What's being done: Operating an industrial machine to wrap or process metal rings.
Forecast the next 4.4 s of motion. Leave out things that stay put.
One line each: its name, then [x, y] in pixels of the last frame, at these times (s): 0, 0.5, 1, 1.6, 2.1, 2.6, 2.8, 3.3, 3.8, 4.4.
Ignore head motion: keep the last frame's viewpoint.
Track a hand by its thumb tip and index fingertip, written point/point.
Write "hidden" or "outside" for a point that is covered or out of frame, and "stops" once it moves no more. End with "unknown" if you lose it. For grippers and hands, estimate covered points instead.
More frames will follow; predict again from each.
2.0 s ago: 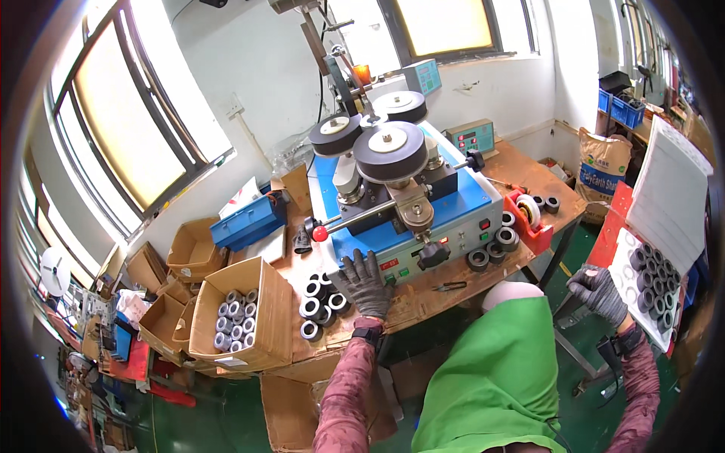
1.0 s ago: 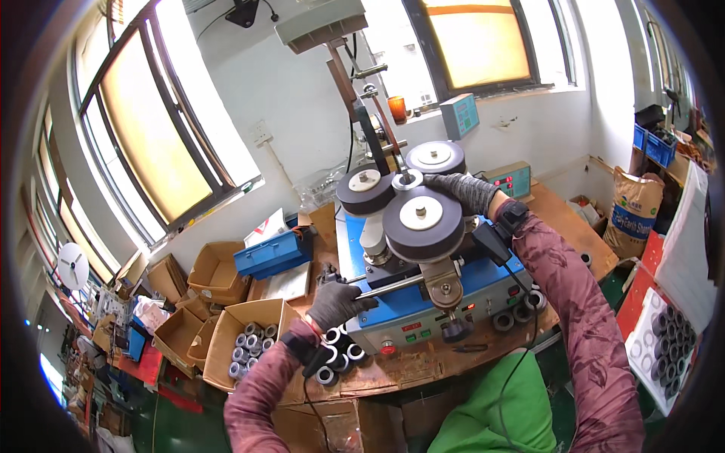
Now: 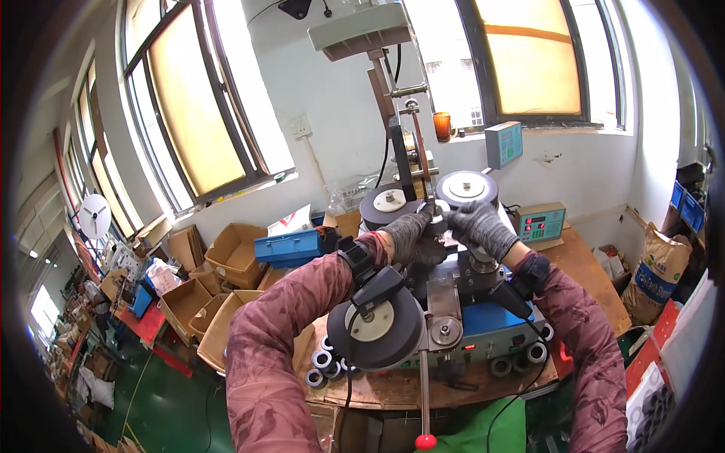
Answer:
tape-wrapped metal ring: [432, 215] [437, 218] [493, 367] [389, 397] [389, 387] stops
dark metal ring: hidden hidden hidden hidden hidden hidden [652, 348] [449, 279] [430, 213] [430, 214]
left hand: [437, 201]/[443, 222] [439, 215]/[443, 228] [493, 379]/[482, 353] [383, 399]/[384, 387] [359, 386]/[359, 376] [343, 377]/[345, 375] [317, 349]/[324, 349] [350, 254]/[392, 270] [407, 227]/[444, 245] [422, 216]/[457, 223]
right hand: [446, 211]/[453, 226] [436, 194]/[434, 190] [461, 240]/[451, 248] [560, 418]/[553, 417] [638, 410]/[650, 398] [659, 403]/[667, 393] [640, 366]/[655, 338] [465, 293]/[454, 259] [439, 236]/[445, 194] [451, 233]/[445, 203]

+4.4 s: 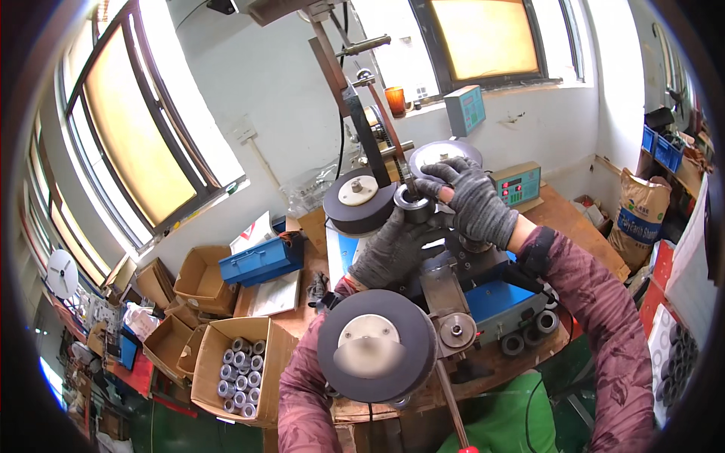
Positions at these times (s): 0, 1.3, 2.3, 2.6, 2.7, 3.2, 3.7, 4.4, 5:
dark metal ring: [413, 200] [418, 197] [415, 195] [415, 195] [415, 195] [415, 195] [427, 192] [416, 191] [417, 192]
roller swing arm with red-knob lever: [376, 345] [424, 252] [436, 248] [428, 243] [429, 243] [426, 252] [436, 248] stops
left hand: [398, 203]/[439, 204] [345, 342]/[355, 328] [349, 320]/[352, 313] [350, 319]/[349, 309] [349, 317]/[349, 309] [394, 332]/[394, 317] [392, 218]/[394, 206] [396, 202]/[395, 197] [400, 195]/[398, 188]
right hand: [434, 216]/[421, 183] [435, 198]/[418, 186] outside outside outside/[372, 9] [462, 338]/[458, 327] [481, 347]/[476, 332] [508, 328]/[507, 322] [410, 180]/[398, 173]

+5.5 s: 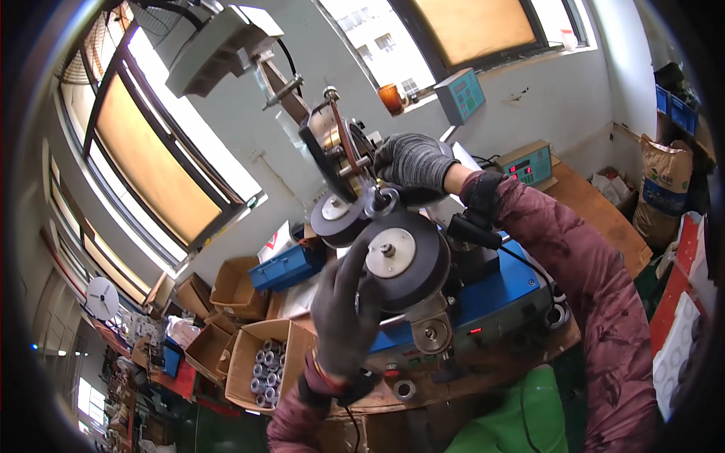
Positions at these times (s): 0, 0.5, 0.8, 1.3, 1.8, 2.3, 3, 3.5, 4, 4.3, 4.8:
left hand: [371, 285]/[370, 254] [525, 339]/[525, 317] unknown
right hand: [385, 176]/[380, 172] [382, 174]/[376, 170] [384, 174]/[382, 163] [372, 178]/[372, 167] [371, 176]/[373, 165] [370, 183]/[373, 169] [385, 183]/[387, 172] stops

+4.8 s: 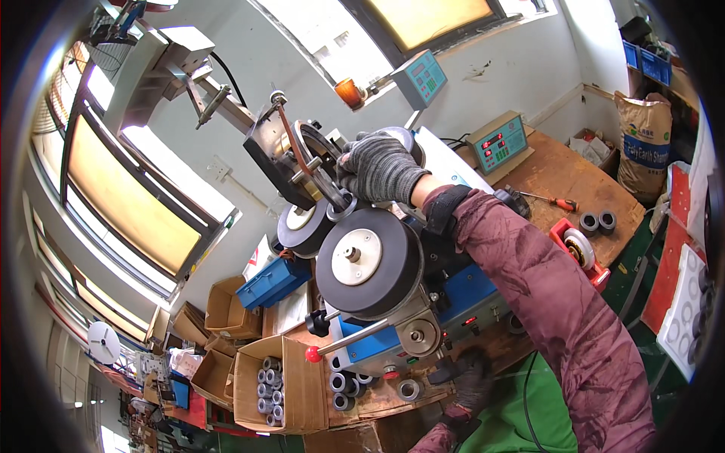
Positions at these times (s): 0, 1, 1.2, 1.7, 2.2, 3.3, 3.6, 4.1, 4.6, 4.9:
tape-wrapped metal ring: [408, 390] [408, 390] [409, 390] [428, 399] [443, 414] [463, 422] [469, 424] [462, 408] outside outside
small black snips: hidden [509, 411] [520, 403] [502, 375] [498, 418] [506, 401] [503, 394] [501, 403] [434, 411] outside
left hand: [491, 367]/[486, 353] [499, 417]/[499, 404] [423, 401]/[416, 391] [426, 401]/[425, 386] [444, 418]/[440, 397] [459, 427]/[457, 406] [466, 428]/[465, 407] [463, 417]/[467, 399] outside outside
right hand: [349, 180]/[351, 175] [518, 421]/[517, 411] [522, 414]/[513, 409] [485, 385]/[496, 381] [478, 429]/[471, 435] [478, 411]/[475, 405] [487, 403]/[479, 406] [478, 403]/[472, 405] [430, 412]/[429, 402] [385, 450]/[394, 452]

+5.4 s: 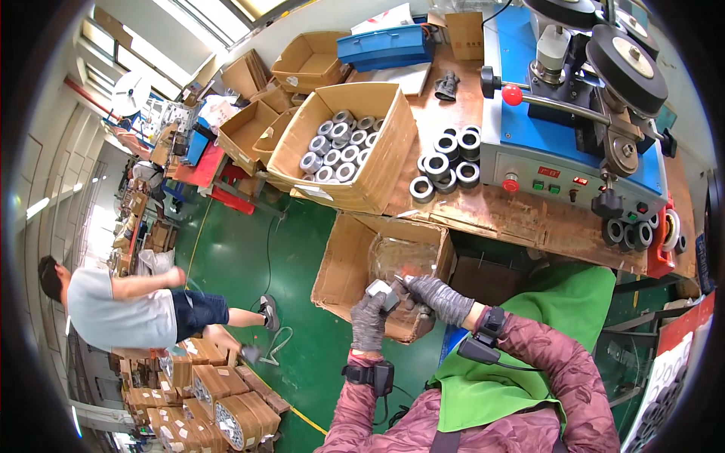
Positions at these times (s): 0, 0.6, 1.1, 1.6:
tape-wrapped metal ring: [382, 296] [382, 294] [473, 272] [516, 229]
small black snips: [408, 290] [453, 281] [573, 222] [562, 225]
left hand: [377, 296]/[383, 291] [377, 296]/[382, 289] [474, 272]/[476, 263] [520, 226]/[518, 225]
right hand: [408, 278]/[402, 297] [450, 265]/[451, 278] [562, 240]/[572, 226] [666, 268]/[669, 265]

